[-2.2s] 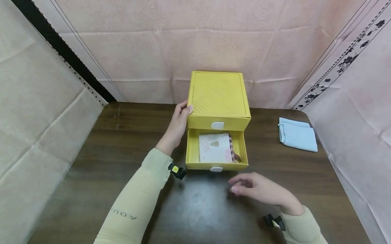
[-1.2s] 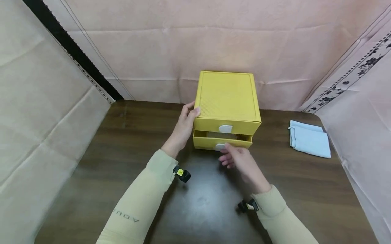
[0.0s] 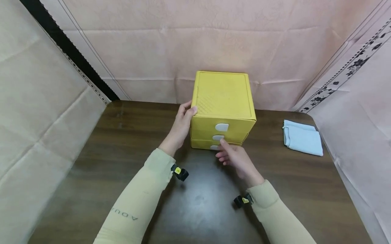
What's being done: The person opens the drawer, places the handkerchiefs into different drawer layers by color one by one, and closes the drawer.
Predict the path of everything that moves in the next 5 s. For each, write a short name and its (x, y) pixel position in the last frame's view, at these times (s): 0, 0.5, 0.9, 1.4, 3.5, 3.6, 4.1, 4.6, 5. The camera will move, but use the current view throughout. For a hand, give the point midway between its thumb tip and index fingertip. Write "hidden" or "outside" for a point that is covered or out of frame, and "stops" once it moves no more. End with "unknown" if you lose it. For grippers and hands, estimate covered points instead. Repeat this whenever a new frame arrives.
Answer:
yellow plastic drawer with white handle: (216, 146) (215, 145) (215, 147) (216, 157) (215, 163) stops
folded light blue handkerchief: (303, 138) (303, 138) (303, 138) (303, 138) (303, 138) (301, 137) (301, 136) (294, 148) (289, 157)
right hand: (217, 144) (214, 149) (213, 153) (214, 173) (311, 143) (312, 144) (308, 144) unknown

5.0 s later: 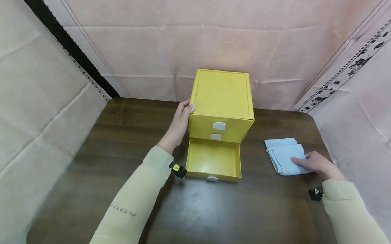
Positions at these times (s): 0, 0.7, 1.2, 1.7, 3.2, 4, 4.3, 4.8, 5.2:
folded light blue handkerchief: (287, 157) (287, 156) (276, 149) (259, 142) (200, 153) (208, 159) stops
right hand: (297, 161) (297, 156) (285, 148) (266, 141) (209, 152) (219, 149) (223, 152) stops

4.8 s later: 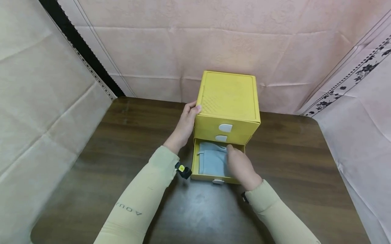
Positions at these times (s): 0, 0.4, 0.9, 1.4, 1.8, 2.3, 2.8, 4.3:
right hand: (228, 152) (229, 152) (233, 157) (247, 177) (226, 190) (217, 186) (217, 182) (226, 161)

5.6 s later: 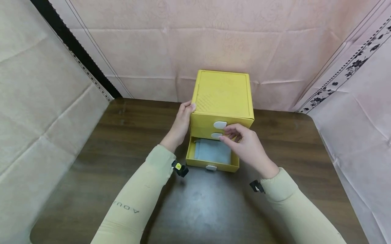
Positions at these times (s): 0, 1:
right hand: (220, 136) (215, 164)

